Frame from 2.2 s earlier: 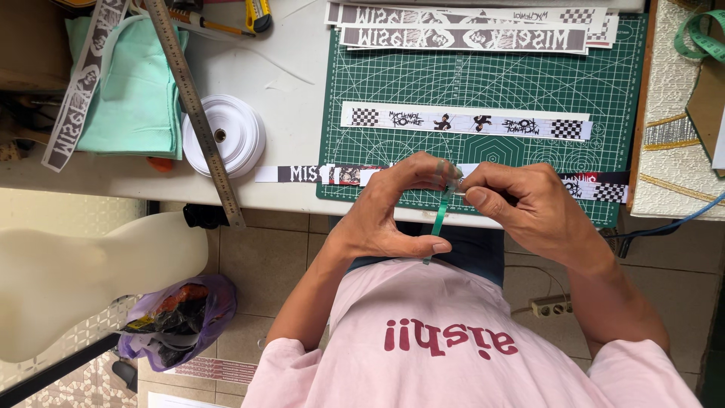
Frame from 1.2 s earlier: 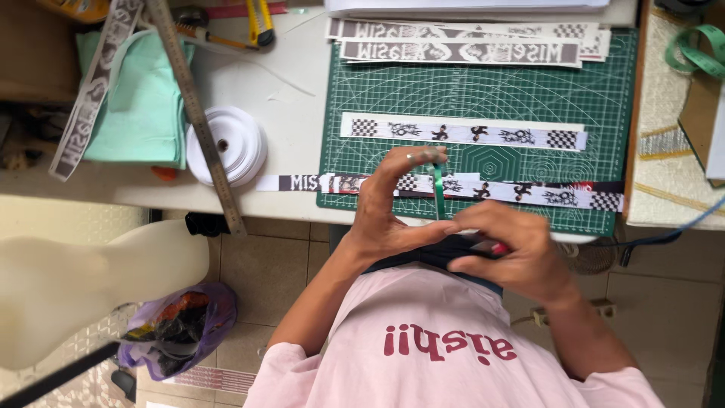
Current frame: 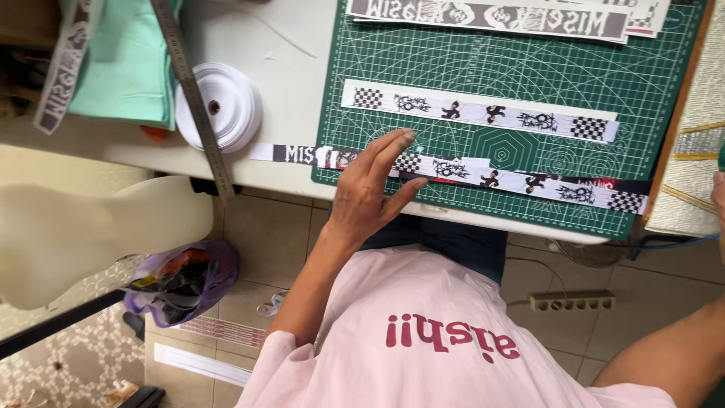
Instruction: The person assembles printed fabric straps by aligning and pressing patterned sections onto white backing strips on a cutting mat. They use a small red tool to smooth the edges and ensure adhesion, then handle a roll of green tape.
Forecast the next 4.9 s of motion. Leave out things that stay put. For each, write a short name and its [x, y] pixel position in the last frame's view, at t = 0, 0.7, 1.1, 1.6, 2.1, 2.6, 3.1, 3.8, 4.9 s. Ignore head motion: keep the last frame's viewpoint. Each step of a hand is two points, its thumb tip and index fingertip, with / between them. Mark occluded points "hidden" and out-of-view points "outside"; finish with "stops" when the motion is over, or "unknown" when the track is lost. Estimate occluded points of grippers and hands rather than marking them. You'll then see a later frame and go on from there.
green tape roll: [722, 159] [720, 116] [682, 123] stops
red thread snips: hidden [708, 156] [690, 166] [685, 166] [682, 182] [678, 191] stops
small piece of green tape: [409, 138] [421, 133] [429, 137] [429, 140] [447, 149] [467, 159] [483, 168] hidden hidden
left hand: [428, 179]/[410, 134] [428, 176]/[417, 133] [439, 179]/[432, 135] [437, 179]/[433, 136] [447, 187]/[437, 138] [464, 197]/[473, 152] [455, 179]/[473, 154] [424, 177]/[409, 126] [429, 186]/[406, 125]
right hand: [698, 185]/[706, 184] [691, 156]/[705, 146] [676, 165]/[687, 154] [672, 161]/[685, 147] [665, 193]/[690, 182] [528, 179]/[538, 171] [497, 169]/[521, 165] [592, 146]/[602, 124] [593, 164]/[591, 184]

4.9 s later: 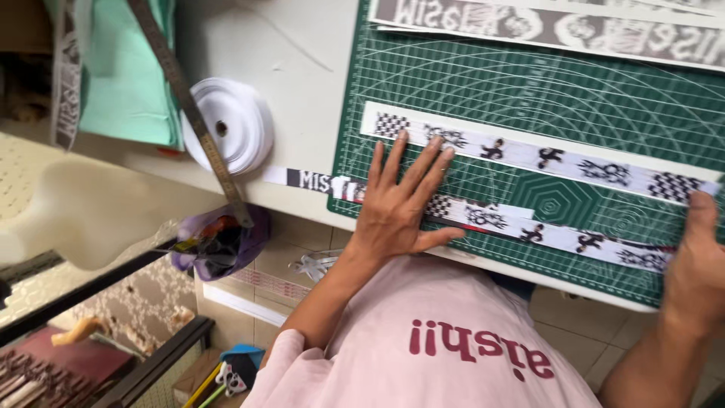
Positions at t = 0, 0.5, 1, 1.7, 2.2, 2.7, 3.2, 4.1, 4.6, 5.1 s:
left hand: [466, 233]/[445, 155] [468, 235]/[445, 152] [457, 233]/[429, 152] [458, 231]/[433, 151] [465, 231]/[439, 150] [467, 238]/[441, 152] [469, 243]/[442, 153] [471, 241]/[444, 159] [474, 238]/[446, 155] [477, 237]/[449, 155]
right hand: [691, 207]/[677, 226] [693, 213]/[681, 212] [668, 191]/outside [670, 186]/outside [690, 196]/outside unknown

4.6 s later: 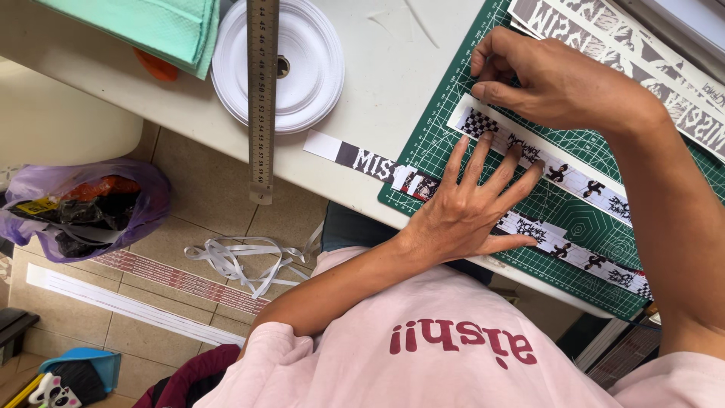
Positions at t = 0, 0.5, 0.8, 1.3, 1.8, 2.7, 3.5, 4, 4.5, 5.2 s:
left hand: [536, 245]/[537, 165] [535, 244]/[538, 165] [534, 245]/[539, 165] [534, 243]/[538, 165] [535, 243]/[538, 164] [538, 252]/[538, 161] [543, 250]/[541, 158] [539, 243]/[539, 160] [548, 247]/[538, 154] [469, 237]/[475, 141]
right hand: [479, 92]/[483, 74] [478, 84]/[481, 70] [478, 85]/[481, 70] [479, 101]/[483, 71] [478, 106]/[482, 71] [473, 105]/[492, 70] [466, 121]/[490, 74] [537, 88]/[540, 64] [533, 165]/[532, 144] [502, 156]/[516, 139]

